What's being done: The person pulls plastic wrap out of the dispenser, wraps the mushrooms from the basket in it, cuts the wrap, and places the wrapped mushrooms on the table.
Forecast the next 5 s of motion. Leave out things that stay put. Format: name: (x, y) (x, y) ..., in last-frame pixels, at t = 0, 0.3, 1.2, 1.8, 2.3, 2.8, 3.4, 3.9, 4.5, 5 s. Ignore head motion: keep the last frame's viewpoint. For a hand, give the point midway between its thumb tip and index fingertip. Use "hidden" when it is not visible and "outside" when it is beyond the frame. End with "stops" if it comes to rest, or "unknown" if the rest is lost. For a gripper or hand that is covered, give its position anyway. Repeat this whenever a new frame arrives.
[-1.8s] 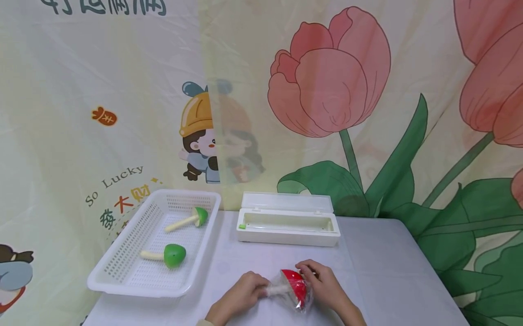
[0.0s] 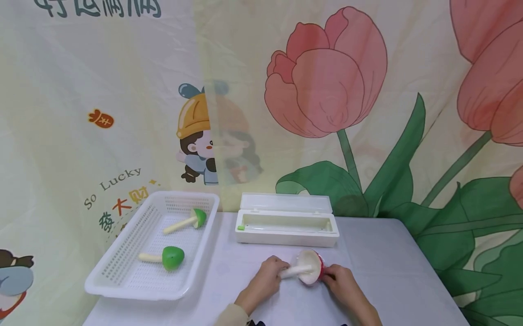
red-capped mushroom in plastic wrap: (306, 268) (320, 264) (351, 252) (366, 241) (372, 237) (375, 236) stops
left hand: (283, 274) (296, 273) (330, 265) (346, 265) (353, 271) (346, 264) (300, 242) (261, 226) (250, 225) (255, 227)
right hand: (319, 278) (333, 272) (370, 255) (383, 245) (389, 243) (395, 236) (340, 230) (317, 232) (315, 230) (315, 226)

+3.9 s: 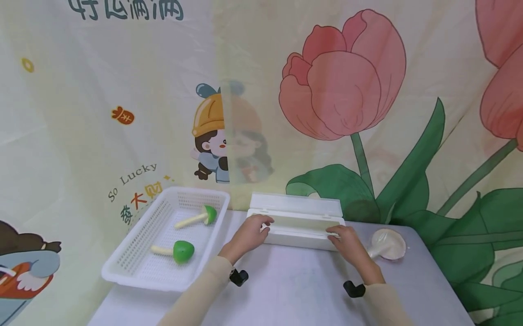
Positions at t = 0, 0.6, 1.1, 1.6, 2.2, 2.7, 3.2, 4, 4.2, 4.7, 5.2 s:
sheet of clear plastic wrap: hidden (295, 227) (295, 227) (296, 226) (296, 222) (297, 217) (299, 219) (300, 221) (298, 222) (294, 238) (296, 246)
left hand: (270, 226) (259, 225) (264, 227) (266, 228) (266, 220) (268, 209) (267, 212) (264, 220) (260, 221) (257, 235) (253, 248)
right hand: (327, 235) (324, 233) (324, 229) (324, 227) (326, 222) (331, 215) (335, 223) (336, 221) (335, 227) (332, 255) (337, 267)

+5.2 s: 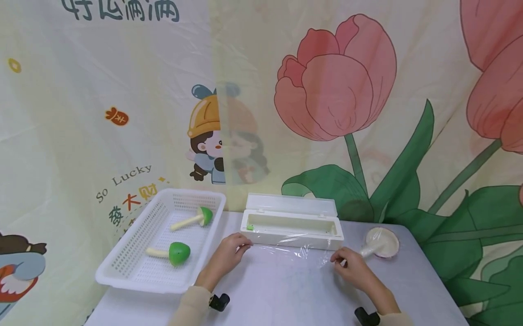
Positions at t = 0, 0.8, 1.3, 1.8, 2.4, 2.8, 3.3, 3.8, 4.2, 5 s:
sheet of clear plastic wrap: (292, 245) (290, 246) (293, 244) (287, 245) (289, 244) (292, 246) (292, 239) (291, 231) (293, 223) (295, 206)
left hand: (249, 248) (250, 251) (247, 251) (249, 252) (248, 252) (248, 252) (251, 242) (251, 227) (253, 214) (252, 189)
right hand: (333, 265) (327, 262) (338, 259) (317, 259) (326, 264) (336, 268) (330, 247) (328, 238) (332, 223) (344, 199)

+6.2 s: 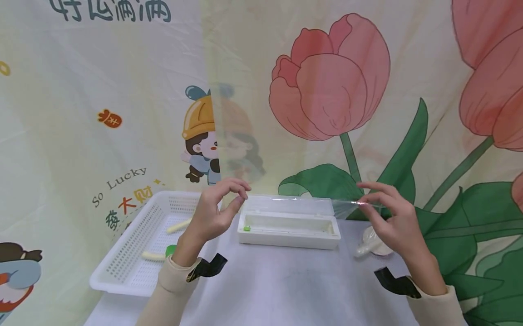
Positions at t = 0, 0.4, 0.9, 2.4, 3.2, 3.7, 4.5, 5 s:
sheet of clear plastic wrap: (297, 207) (297, 244) (291, 281) (288, 277) (286, 286) (286, 288) (286, 283) (284, 282)
left hand: (243, 199) (241, 255) (246, 322) (253, 317) (212, 243) (194, 215) (183, 206) (179, 219)
right hand: (358, 207) (356, 255) (330, 322) (313, 320) (312, 325) stops

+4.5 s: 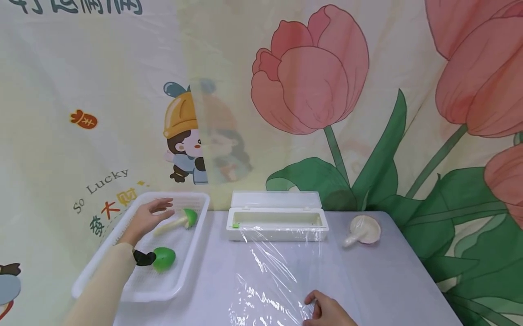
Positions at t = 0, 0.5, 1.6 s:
left hand: (169, 207) (165, 221) (161, 233)

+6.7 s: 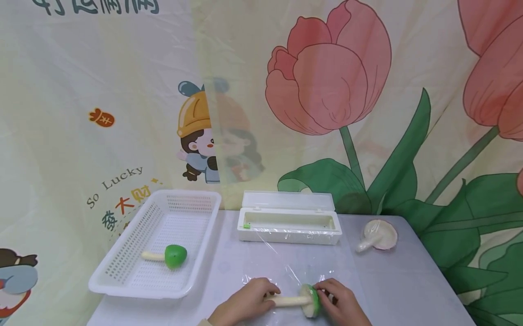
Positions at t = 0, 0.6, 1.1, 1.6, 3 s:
left hand: (275, 303) outside outside (250, 290) (274, 310)

